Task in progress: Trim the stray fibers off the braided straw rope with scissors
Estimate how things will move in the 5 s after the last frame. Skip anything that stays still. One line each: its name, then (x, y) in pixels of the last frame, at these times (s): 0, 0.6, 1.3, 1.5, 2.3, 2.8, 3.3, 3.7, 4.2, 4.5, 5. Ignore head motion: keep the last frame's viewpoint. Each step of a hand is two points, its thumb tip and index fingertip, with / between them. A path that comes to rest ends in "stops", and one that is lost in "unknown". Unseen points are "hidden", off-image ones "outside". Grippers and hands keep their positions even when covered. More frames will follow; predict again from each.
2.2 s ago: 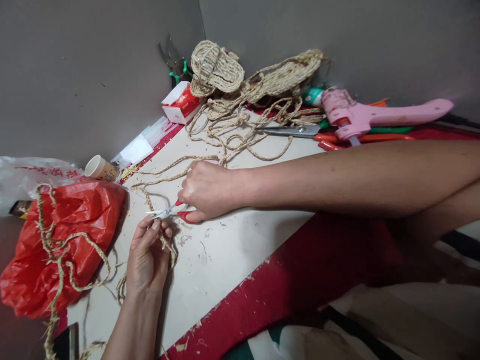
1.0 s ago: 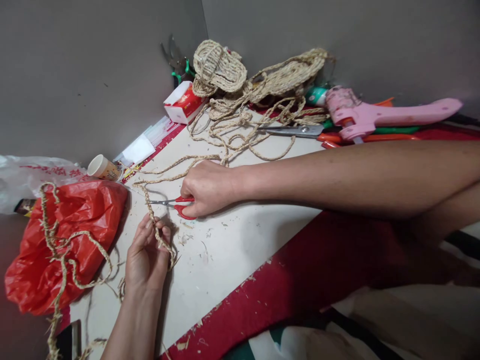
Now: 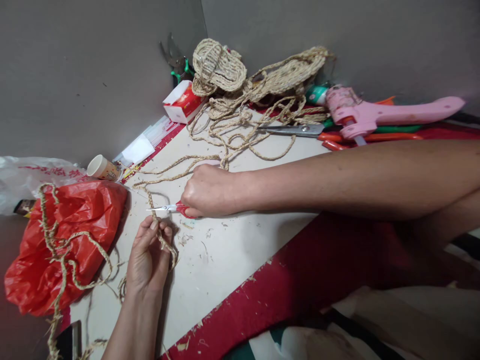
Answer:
braided straw rope: (152, 208) (156, 208) (149, 209) (150, 209) (147, 205) (139, 206) (137, 210) (143, 205) stops
left hand: (158, 223)/(152, 219) (162, 223)/(156, 220) (154, 224)/(146, 219) (155, 223)/(148, 220) (157, 222)/(149, 218) (149, 219)/(149, 214) (141, 220)/(150, 222) (151, 223)/(151, 221) (156, 223)/(157, 221) stops
right hand: (187, 207)/(196, 203) (188, 216)/(197, 203) (185, 223)/(202, 211) (181, 229)/(206, 219) (172, 218)/(198, 205) (179, 214)/(198, 209) (182, 214)/(196, 206) (181, 215)/(192, 206) (182, 215)/(191, 200) (182, 205)/(191, 200) (184, 218)/(192, 202)

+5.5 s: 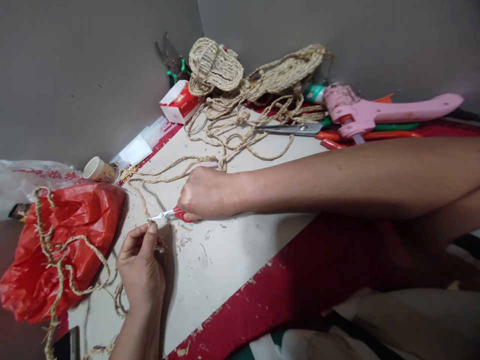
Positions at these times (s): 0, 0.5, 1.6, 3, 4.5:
right hand: (185, 210)/(193, 206) (182, 218)/(191, 203) stops

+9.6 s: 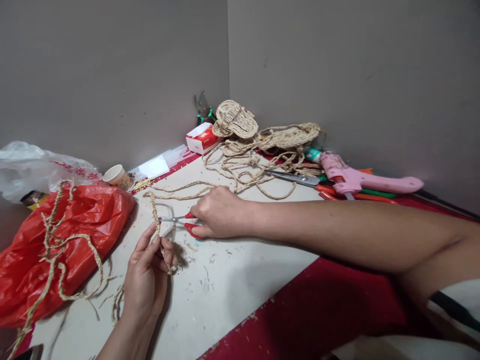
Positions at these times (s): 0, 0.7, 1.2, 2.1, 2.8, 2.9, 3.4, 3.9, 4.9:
small red-handled scissors: (181, 221) (183, 219) (182, 217) (182, 224) (182, 228) stops
left hand: (163, 237)/(157, 225) (166, 239)/(161, 225) (165, 237)/(161, 223) (162, 234)/(161, 229) (165, 234)/(168, 234) (165, 234)/(169, 233) (165, 235)/(172, 247) (165, 234)/(172, 237) (171, 235)/(178, 236)
right hand: (191, 229)/(201, 219) (192, 228)/(202, 216) (192, 223)/(203, 219) (193, 230)/(203, 230) (193, 235)/(203, 228) stops

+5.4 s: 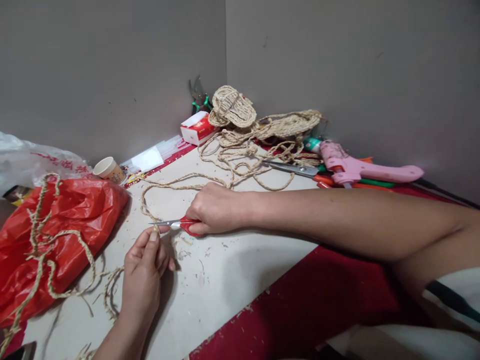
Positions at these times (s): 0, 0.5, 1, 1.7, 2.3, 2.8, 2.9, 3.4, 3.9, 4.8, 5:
left hand: (161, 231)/(168, 230) (154, 227)/(160, 226) (154, 228)/(160, 234) (152, 232)/(152, 226) (157, 232)/(149, 223) (153, 233)/(145, 228) (153, 233)/(142, 229) (157, 235)/(154, 231) stops

